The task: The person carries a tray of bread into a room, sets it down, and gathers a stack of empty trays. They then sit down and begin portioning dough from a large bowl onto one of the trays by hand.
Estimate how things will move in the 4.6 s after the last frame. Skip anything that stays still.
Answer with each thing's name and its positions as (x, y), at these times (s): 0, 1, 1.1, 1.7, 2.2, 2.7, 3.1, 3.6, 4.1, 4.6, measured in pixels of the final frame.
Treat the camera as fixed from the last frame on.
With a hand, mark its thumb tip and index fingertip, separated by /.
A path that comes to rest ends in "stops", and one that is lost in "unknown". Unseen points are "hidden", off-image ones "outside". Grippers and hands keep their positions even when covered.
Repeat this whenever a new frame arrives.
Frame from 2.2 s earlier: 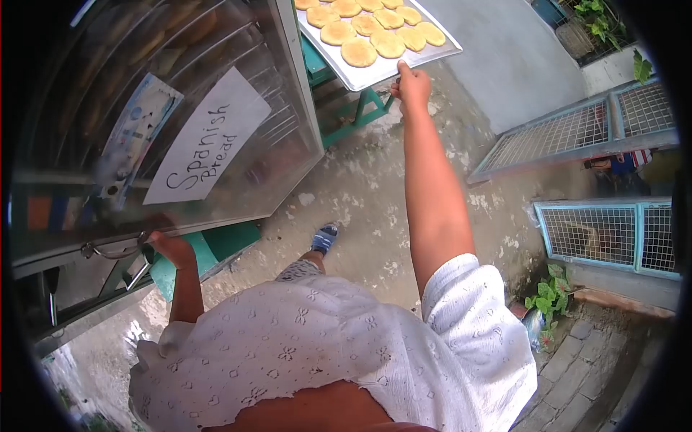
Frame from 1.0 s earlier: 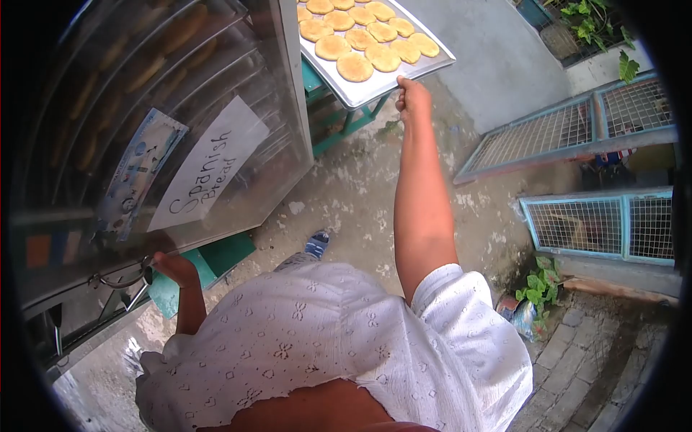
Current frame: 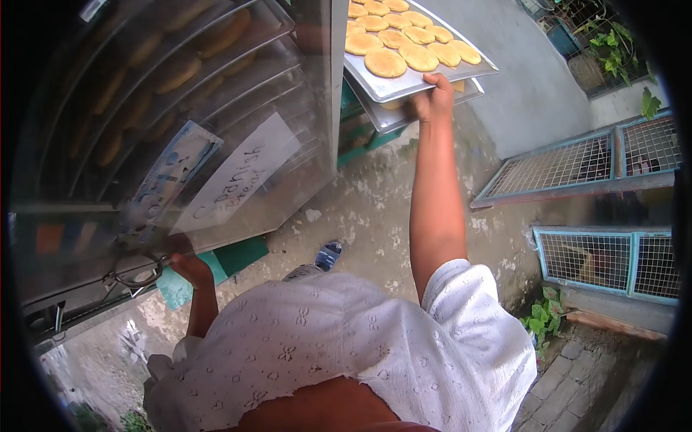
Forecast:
metal tray of round flat breads: (402, 41) (510, 274) (493, 316) (365, 356) (314, 314) (304, 277) (297, 278) (279, 212) (264, 185) hidden
glass cabinet door with Spanish Bread sign: (216, 167) (226, 184) (242, 214) (368, 293) (364, 271) (374, 290) (391, 322) (413, 249) (420, 218) (426, 266)
left hand: (172, 259)/(168, 236) (202, 259)/(182, 240) (224, 274)/(203, 248) (388, 282)/(380, 257) (403, 274)/(403, 247) (406, 324)/(406, 299) (412, 356)/(419, 346) (414, 332)/(435, 309) (403, 327)/(434, 309) (413, 329)/(423, 297)
right hand: (428, 75)/(419, 57) (495, 360)/(516, 322) (471, 398)/(493, 367) (373, 413)/(382, 392) (332, 362)/(333, 338) (323, 329)/(326, 303) (319, 326)/(321, 304) (286, 266)/(292, 245) (263, 207)/(273, 180) (329, 323)/(333, 312)

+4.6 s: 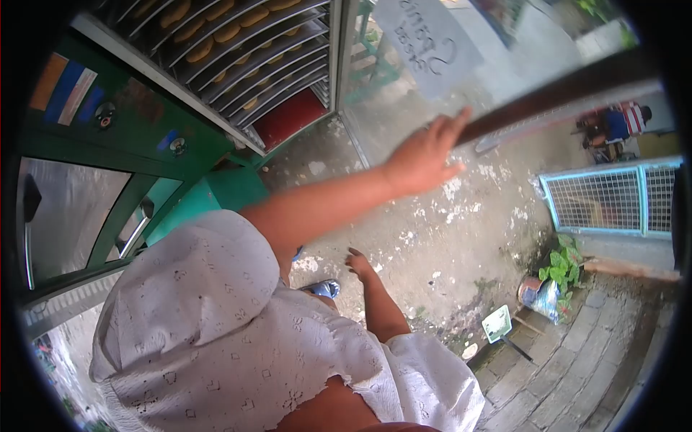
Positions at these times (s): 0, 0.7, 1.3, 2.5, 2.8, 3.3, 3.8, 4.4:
metal tray of round flat breads: outside outside outside outside outside outside outside (478, 170)
glass cabinet door with Spanish Bread sign: (454, 65) (268, 43) (229, 44) (225, 65) (225, 69) (218, 81) (221, 68) (234, 62)
left hand: (459, 167)/(461, 105) (241, 132)/(208, 114) (167, 126)/(178, 121) (171, 127)/(175, 135) (163, 131)/(174, 133) (157, 144)/(163, 143) (164, 131)/(167, 131) (181, 118)/(172, 113)
right hand: (345, 259)/(348, 249) (412, 228)/(414, 220) (430, 11)/(430, 17) outside/(444, 4) outside outside outside (477, 296)/(493, 257)

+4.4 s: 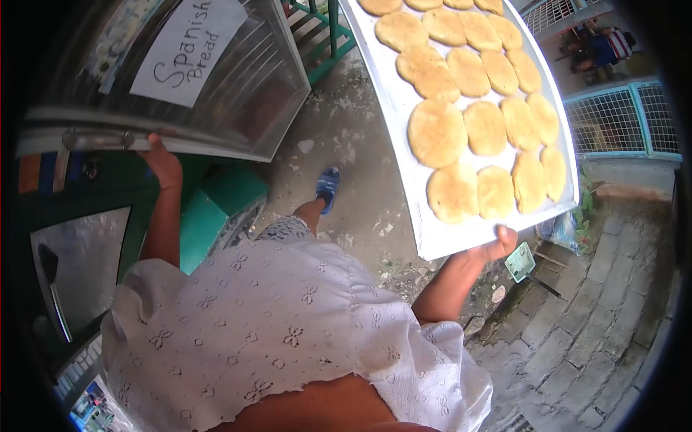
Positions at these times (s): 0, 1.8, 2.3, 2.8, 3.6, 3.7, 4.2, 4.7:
glass cabinet door with Spanish Bread sign: (189, 59) hidden hidden hidden (457, 8) (451, 10) (373, 53) (225, 26)

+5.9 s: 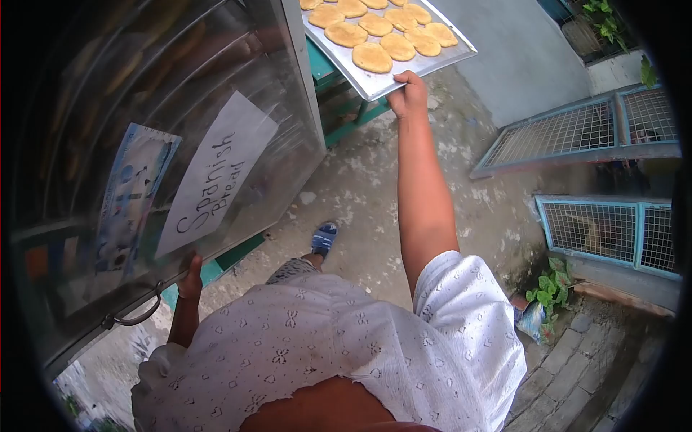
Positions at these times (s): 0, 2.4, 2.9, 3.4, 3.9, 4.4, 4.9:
metal tray of round flat breads: (378, 30) hidden hidden (298, 262) (272, 212) hidden hidden
glass cabinet door with Spanish Bread sign: (200, 167) hidden hidden (418, 258) (495, 201) (486, 212) (401, 198)

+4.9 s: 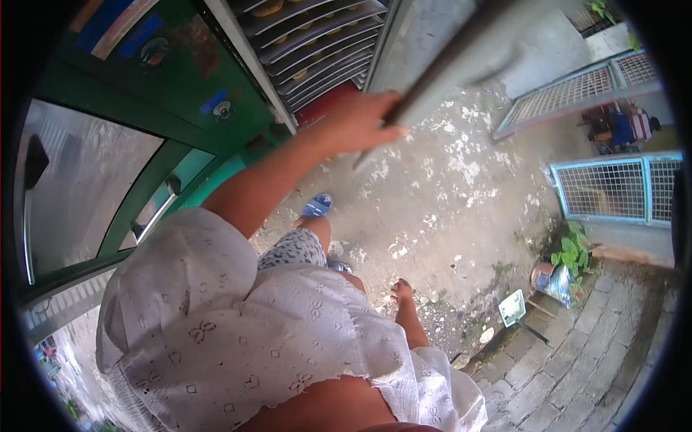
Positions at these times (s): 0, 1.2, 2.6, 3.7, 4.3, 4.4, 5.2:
glass cabinet door with Spanish Bread sign: (443, 54) (313, 13) outside stops
left hand: (403, 134)/(398, 112) outside unknown
right hand: (398, 283)/(395, 281) (410, 310)/(411, 306) (390, 301)/(393, 294) (386, 300)/(390, 295) stops

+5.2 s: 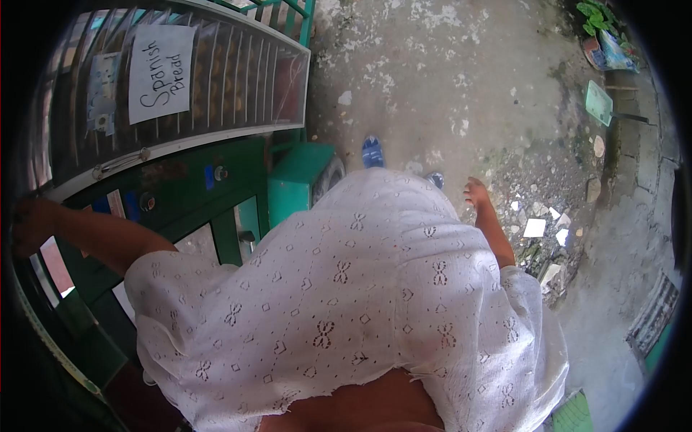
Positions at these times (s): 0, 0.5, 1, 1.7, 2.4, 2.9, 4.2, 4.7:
right hand: (467, 185)/(468, 178) (469, 179)/(470, 170) (476, 191)/(477, 185) (430, 202)/(433, 195) (386, 210)/(403, 200) (389, 206)/(404, 197) unknown

